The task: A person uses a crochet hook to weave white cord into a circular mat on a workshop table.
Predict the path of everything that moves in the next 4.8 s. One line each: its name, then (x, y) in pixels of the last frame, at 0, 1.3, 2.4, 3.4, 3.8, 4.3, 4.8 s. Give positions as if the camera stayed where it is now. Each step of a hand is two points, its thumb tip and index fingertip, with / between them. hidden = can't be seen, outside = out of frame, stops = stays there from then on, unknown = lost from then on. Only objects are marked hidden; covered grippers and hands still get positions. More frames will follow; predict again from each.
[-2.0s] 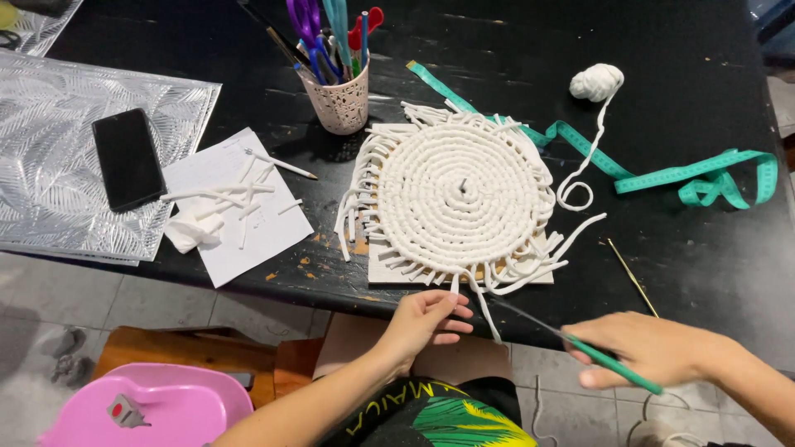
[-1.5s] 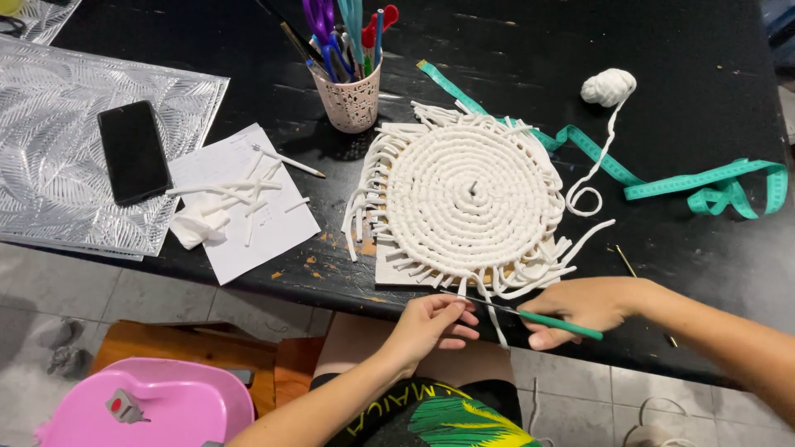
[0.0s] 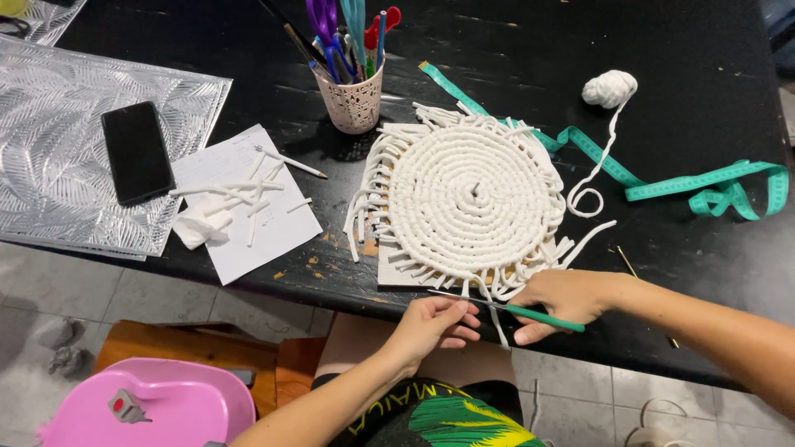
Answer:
green-handled scissors: (511, 309) (724, 314) stops
left hand: (466, 302)/(477, 313) (478, 283)/(468, 250) (396, 285)/(396, 270) (452, 321)/(452, 248) (424, 325)/(428, 294) (433, 310)/(440, 280) (455, 295)/(475, 300)
right hand: (515, 343)/(544, 321) (638, 298)/(635, 283) (458, 135)/(462, 129) (457, 306)/(464, 284) (469, 314)/(471, 308) (453, 297)/(454, 293) (485, 319)/(489, 313)

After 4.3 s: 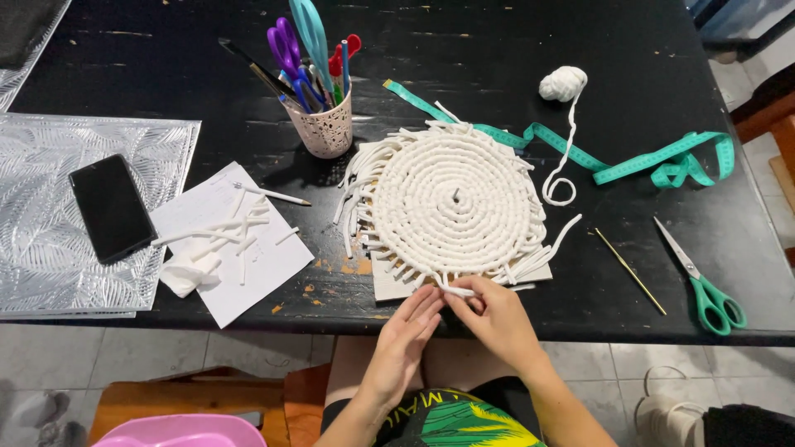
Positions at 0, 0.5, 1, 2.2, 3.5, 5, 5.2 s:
left hand: (431, 314)/(434, 285) (450, 296)/(469, 299) (437, 317)/(443, 307) (452, 305)/(444, 290) (435, 276)/(433, 275) (450, 269)/(449, 264) (450, 273)/(449, 268)
right hand: (448, 299)/(448, 295) (482, 315)/(485, 309) (471, 288)/(467, 277) (454, 302)/(456, 297) (455, 297)/(456, 272) (451, 279)/(463, 271) (455, 278)/(457, 272)

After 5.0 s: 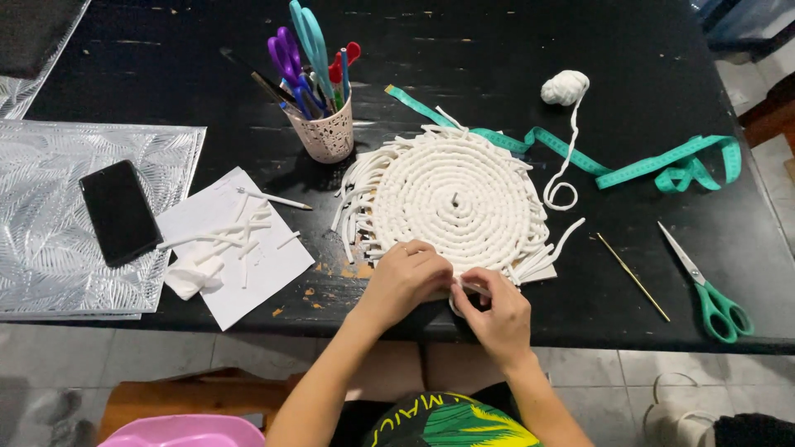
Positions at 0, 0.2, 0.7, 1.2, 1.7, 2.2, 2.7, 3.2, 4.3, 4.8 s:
left hand: (452, 275)/(451, 270) (452, 280)/(450, 274) (444, 290)/(439, 285) (447, 294)/(439, 295) (435, 288)/(439, 286) (431, 291)/(428, 289) (446, 282)/(431, 280) (460, 303)/(448, 304) (458, 282)/(463, 265) (459, 281)/(458, 275)
right hand: (452, 285)/(465, 278) (456, 284)/(458, 278) (456, 291)/(457, 285) (454, 291)/(457, 284) (454, 300)/(455, 273) (455, 283)/(458, 279) (454, 283)/(461, 279) (476, 293)/(476, 286) (459, 301)/(459, 286) (471, 280)/(472, 272)

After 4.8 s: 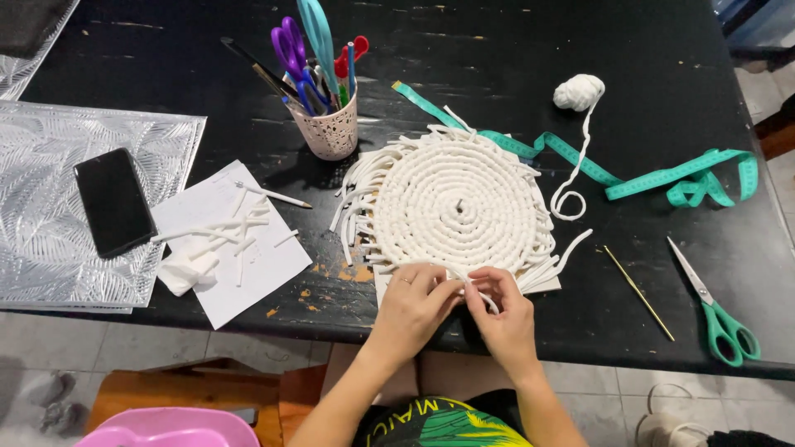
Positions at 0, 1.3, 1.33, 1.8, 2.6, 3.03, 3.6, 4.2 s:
left hand: (458, 290)/(457, 283) (454, 320)/(451, 315) (455, 319)/(453, 313) (461, 314)/(441, 298) (433, 294)/(441, 292) (441, 328)/(422, 344) (469, 285)/(463, 283) (456, 288)/(454, 286)
right hand: (470, 288)/(471, 280) (464, 301)/(465, 290) (464, 301)/(464, 290) (462, 301)/(463, 295) (470, 295)/(468, 289) (460, 290)/(467, 291) (470, 296)/(477, 281) (470, 300)/(470, 293)

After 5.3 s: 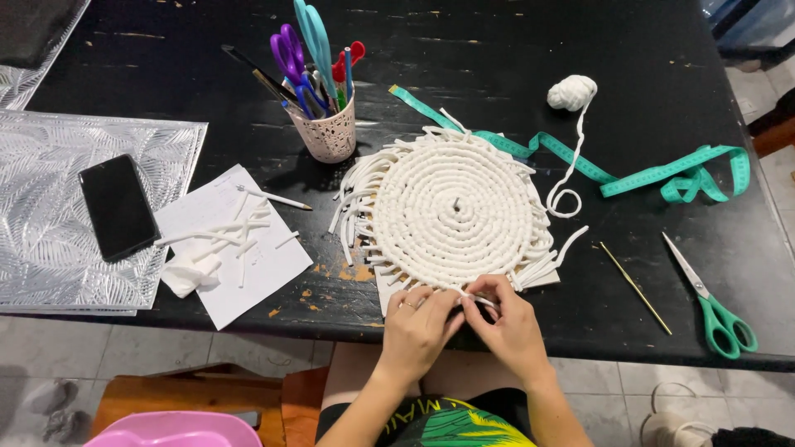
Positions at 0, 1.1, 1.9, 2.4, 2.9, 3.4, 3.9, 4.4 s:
left hand: (463, 304)/(455, 297) (463, 287)/(447, 285) (479, 311)/(495, 304) (477, 283)/(466, 281) (472, 285)/(470, 283) (473, 307)/(470, 301) (487, 322)/(473, 307) (455, 288)/(455, 297)
right hand: (466, 302)/(472, 295) (476, 296)/(481, 289) (502, 302)/(501, 286) (493, 299)/(485, 293) (483, 291)/(483, 290) (484, 306)/(484, 300) (486, 301)/(485, 302) (498, 299)/(493, 285)

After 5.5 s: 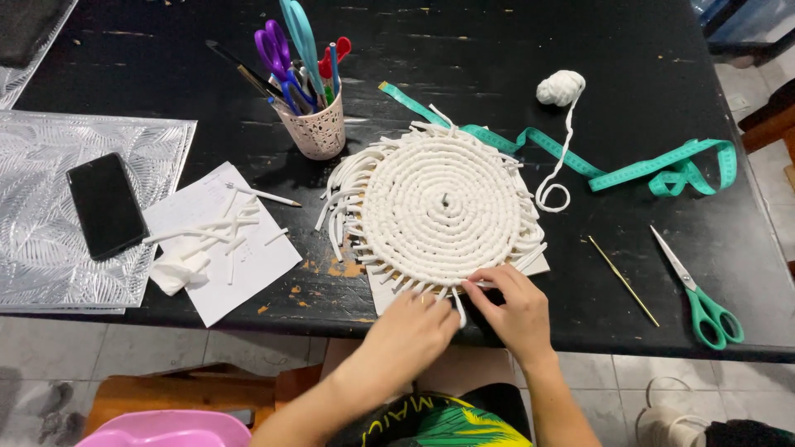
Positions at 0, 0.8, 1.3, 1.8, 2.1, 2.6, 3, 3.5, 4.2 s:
left hand: (449, 329)/(451, 325) (470, 275)/(465, 273) (469, 297)/(465, 292) (479, 318)/(451, 309) (466, 286)/(463, 286) (448, 305)/(451, 302) (458, 326)/(453, 317) (459, 282)/(457, 249) (404, 311)/(396, 293)
right hand: (470, 282)/(474, 280) (478, 289)/(479, 282) (478, 288)/(477, 287) (478, 285)/(478, 283) (484, 280)/(477, 270) (477, 280)/(481, 276) (481, 276)/(487, 272) (498, 312)/(497, 270) (447, 147)/(456, 142)

